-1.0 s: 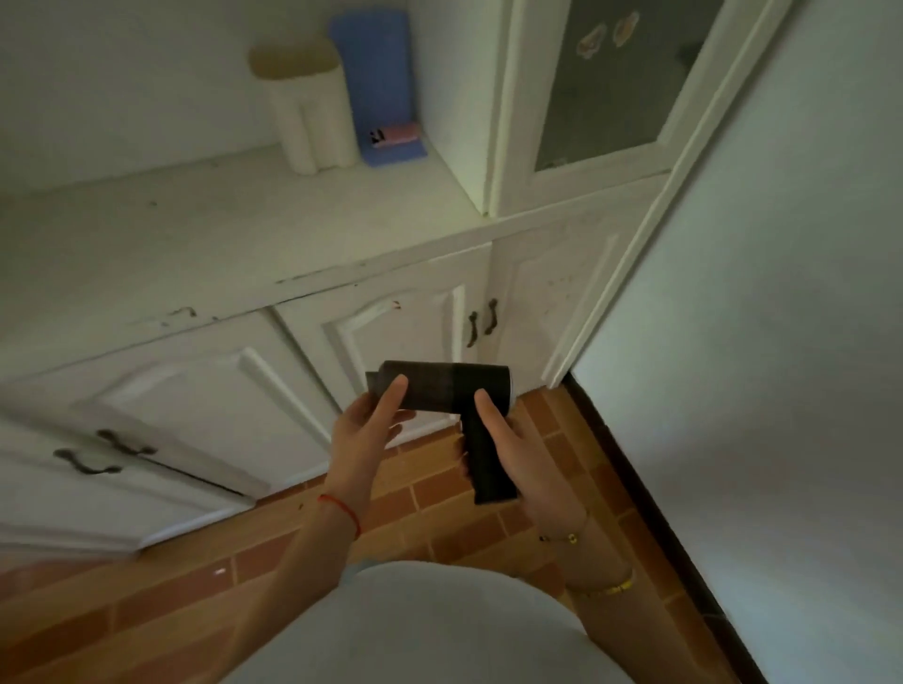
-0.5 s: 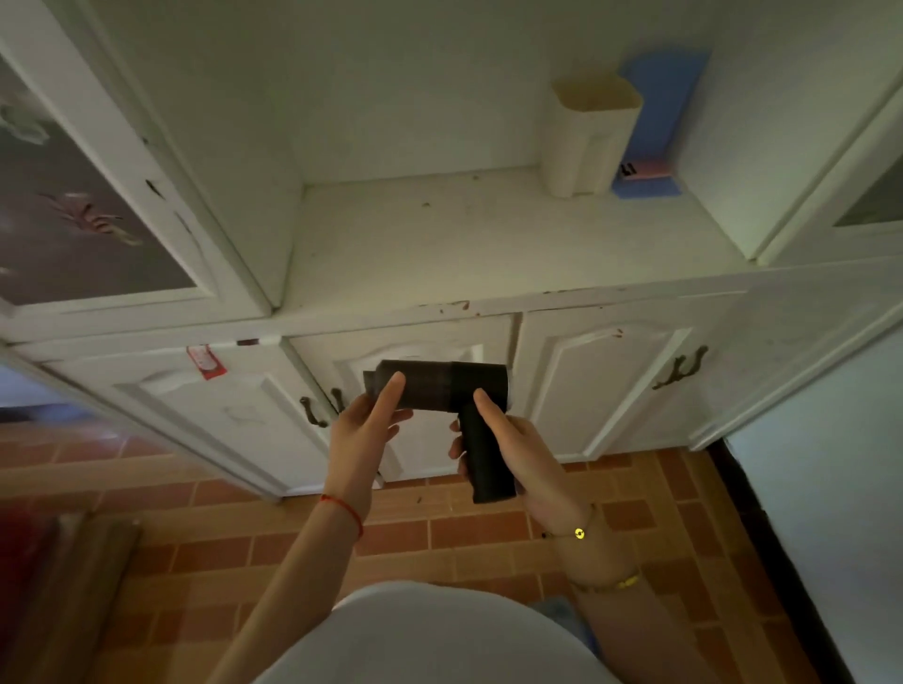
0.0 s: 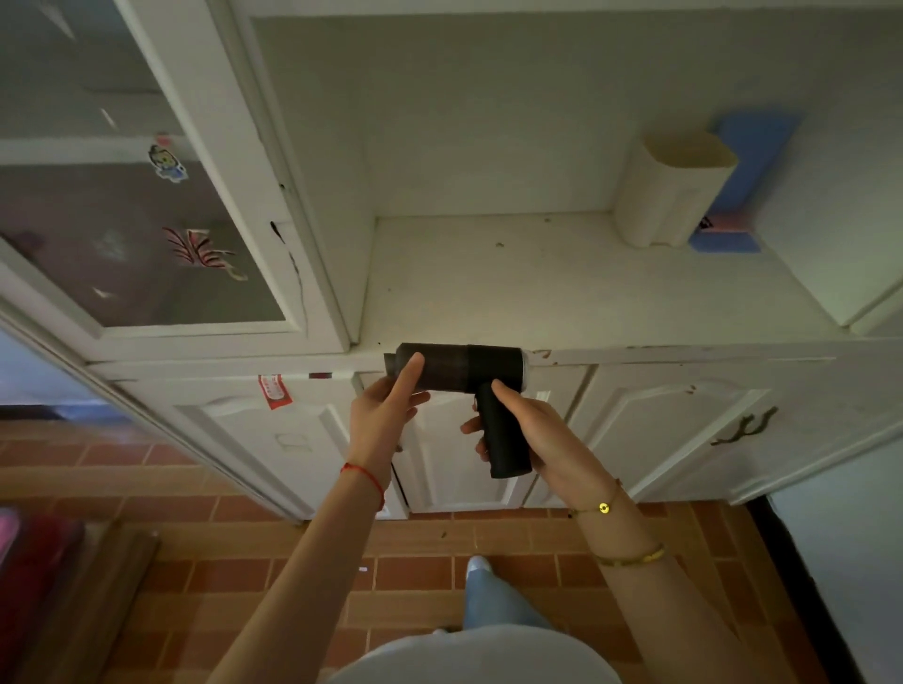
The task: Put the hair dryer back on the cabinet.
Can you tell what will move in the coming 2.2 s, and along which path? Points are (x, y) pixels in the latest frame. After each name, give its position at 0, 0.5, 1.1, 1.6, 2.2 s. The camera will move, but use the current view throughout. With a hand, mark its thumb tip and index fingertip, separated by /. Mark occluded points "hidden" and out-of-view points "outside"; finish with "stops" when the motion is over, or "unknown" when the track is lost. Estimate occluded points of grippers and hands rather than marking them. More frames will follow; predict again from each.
black hair dryer: (474, 375) (461, 262) (431, 218) (424, 212) (424, 208)
left hand: (419, 361)/(423, 373) (420, 252)/(421, 268) (400, 234)/(407, 238) (392, 237)/(383, 227) (404, 238)/(391, 220)
right hand: (488, 385)/(471, 406) (478, 271)/(468, 291) (437, 219)/(439, 241) (432, 214)/(447, 225) (432, 217)/(449, 232)

